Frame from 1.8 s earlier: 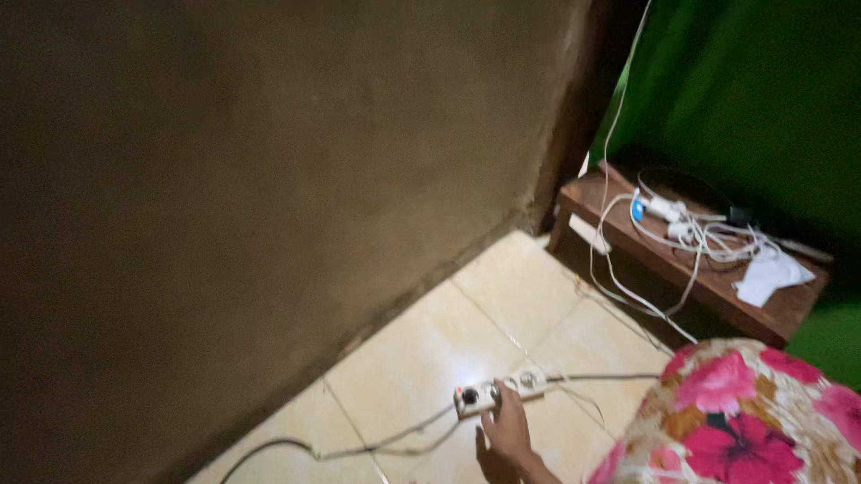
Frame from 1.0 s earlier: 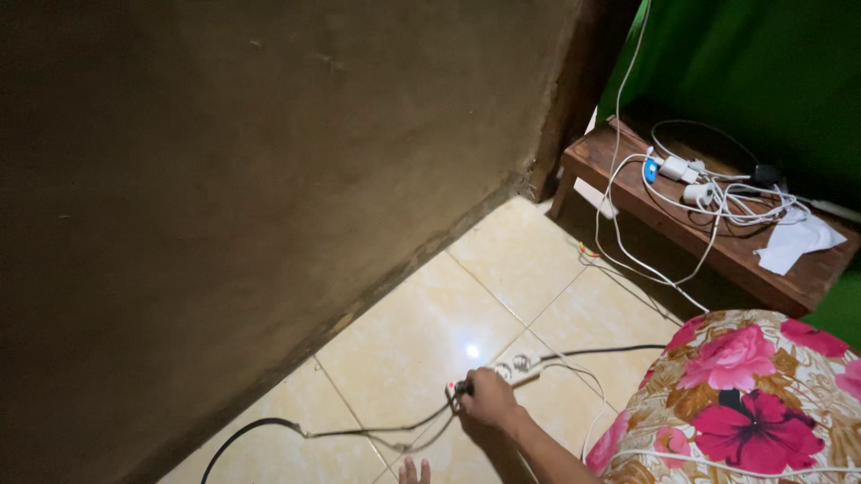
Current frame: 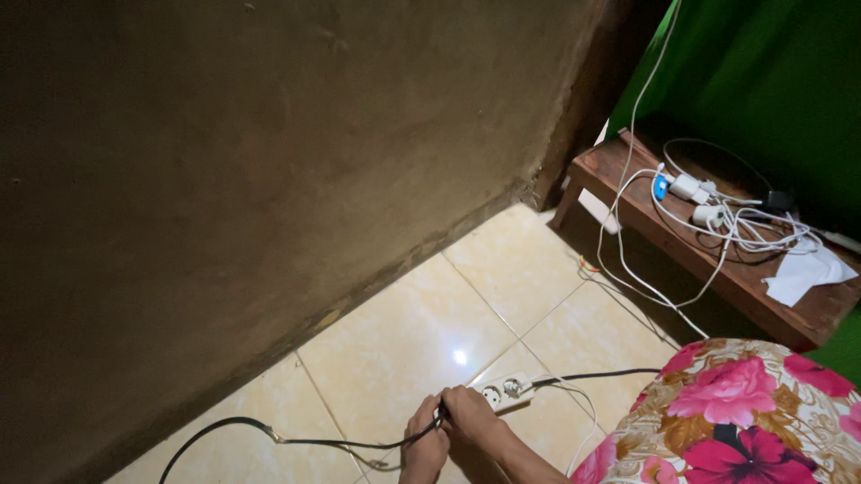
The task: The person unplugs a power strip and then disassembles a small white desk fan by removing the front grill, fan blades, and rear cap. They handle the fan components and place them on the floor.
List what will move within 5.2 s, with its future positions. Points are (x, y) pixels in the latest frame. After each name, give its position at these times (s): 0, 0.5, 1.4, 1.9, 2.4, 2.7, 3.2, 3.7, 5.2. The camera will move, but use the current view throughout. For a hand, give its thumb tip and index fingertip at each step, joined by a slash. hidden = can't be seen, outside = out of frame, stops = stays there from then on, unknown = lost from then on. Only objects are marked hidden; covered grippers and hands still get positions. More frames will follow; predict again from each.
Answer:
black power plug with cord: (443, 409) (446, 416) (427, 440) (418, 475) outside outside outside outside hidden
left hand: (437, 423)/(438, 397) (446, 423)/(444, 405) (433, 445)/(425, 422) outside/(418, 468) outside outside outside outside outside
right hand: (442, 414)/(447, 405) (448, 422)/(452, 410) (426, 451)/(435, 436) outside/(422, 473) outside outside/(454, 483) (447, 472)/(462, 452) outside outside

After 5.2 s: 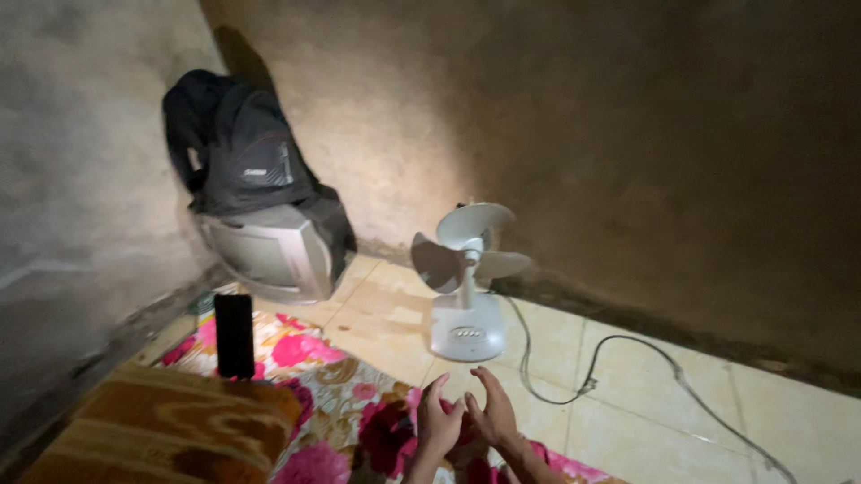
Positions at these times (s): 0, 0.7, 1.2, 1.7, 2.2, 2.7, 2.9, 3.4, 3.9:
small white desk fan: (468, 276) (468, 276) (468, 276) (468, 241) (465, 246) (468, 241) (468, 240) (475, 253) (482, 257)
white fan blade cap: (472, 255) (472, 255) (472, 255) (468, 248) (465, 252) (471, 251) (473, 251) (488, 262) (493, 262)
left hand: (462, 400)/(447, 374) (457, 347)/(445, 330) (444, 298)/(432, 287) (449, 257)/(434, 251) (452, 254)/(447, 255) (449, 248)/(447, 257) (451, 249)/(449, 256) (474, 264)/(468, 276) (473, 267)/(471, 274)
right hand: (469, 396)/(476, 371) (459, 337)/(470, 327) (466, 245)/(488, 245) (463, 253)/(478, 256) (459, 254)/(476, 257) (465, 254)/(479, 258) (467, 256)/(481, 259) (484, 266)/(495, 265) (488, 273)/(499, 267)

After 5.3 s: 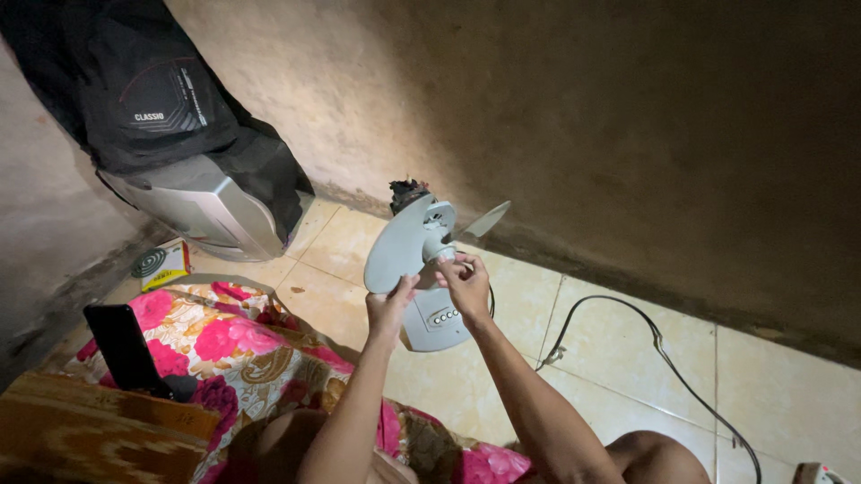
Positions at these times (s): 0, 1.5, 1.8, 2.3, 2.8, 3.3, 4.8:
white fan blade cap: (447, 255) (448, 254) (449, 254) (456, 256) (465, 254) (463, 254) (458, 238)
left hand: (406, 277)/(408, 273) (407, 273)/(407, 268) (409, 270)/(412, 268) (376, 265)/(379, 241) (418, 239)/(414, 229) (415, 246)/(414, 241) (430, 282)/(430, 287)
right hand: (443, 260)/(454, 257) (440, 256)/(453, 257) (443, 254)/(458, 255) (453, 256)/(465, 253) (461, 257)/(473, 252) (459, 254)/(469, 249) (462, 225)/(460, 233)

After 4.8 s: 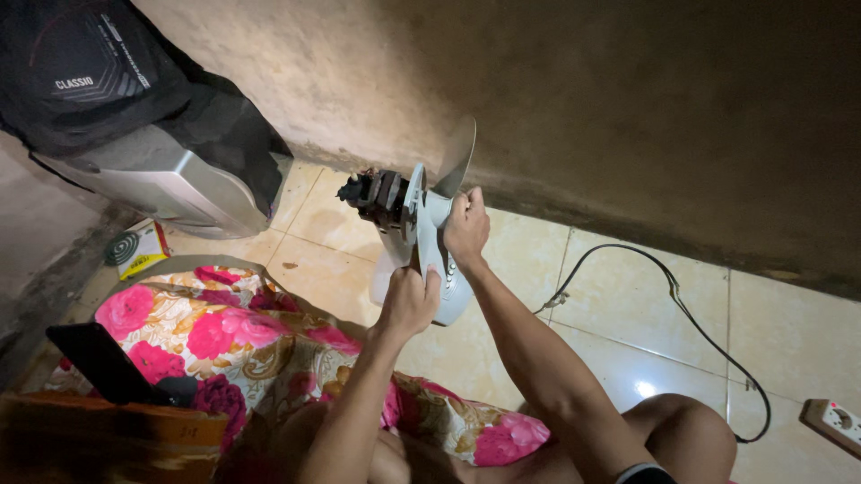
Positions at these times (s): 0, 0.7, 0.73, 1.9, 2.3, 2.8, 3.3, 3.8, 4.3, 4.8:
small white desk fan: (421, 226) (411, 224) (411, 223) (408, 222) (408, 220) (412, 223) (408, 216) (405, 218) (407, 221) (410, 229)
left hand: (433, 269)/(432, 272) (429, 260)/(421, 275) (430, 260)/(421, 277) (426, 262)/(421, 257) (432, 259)/(424, 271) (438, 265)/(432, 268) (438, 272)/(432, 281) (430, 269)/(429, 257) (437, 281)/(431, 287) (425, 277)/(418, 247)
right hand: (462, 195)/(461, 204) (456, 197)/(456, 199) (456, 195)/(456, 199) (455, 191)/(458, 206) (454, 190)/(459, 202) (458, 190)/(457, 199) (456, 182)/(448, 205) (451, 186)/(453, 194) (450, 186)/(443, 202) (442, 220)/(449, 197)

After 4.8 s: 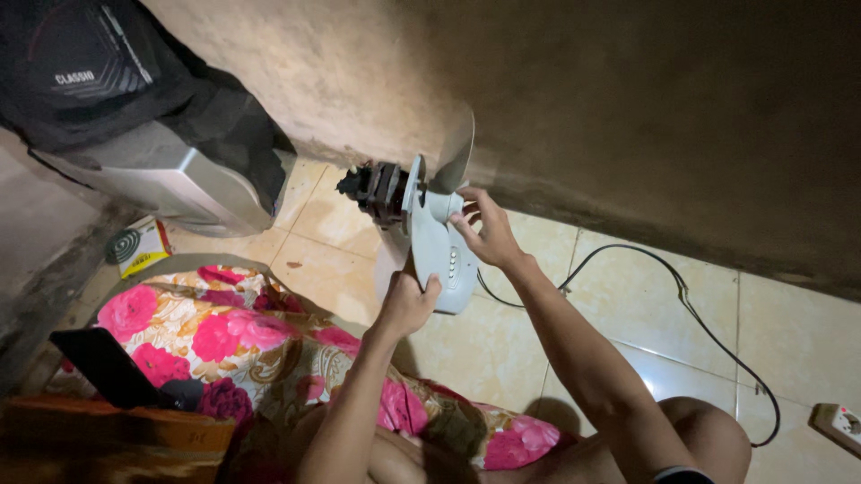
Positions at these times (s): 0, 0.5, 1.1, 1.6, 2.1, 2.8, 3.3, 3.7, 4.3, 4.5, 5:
right hand: (454, 217)/(461, 194) (457, 218)/(466, 204) (467, 201)/(472, 199) (471, 185)/(468, 198) (457, 219)/(465, 195) (464, 212)/(467, 201) (461, 229)/(466, 202) (463, 215)/(464, 209) (456, 225)/(462, 211) (458, 212)/(461, 217) (457, 229)/(464, 203)

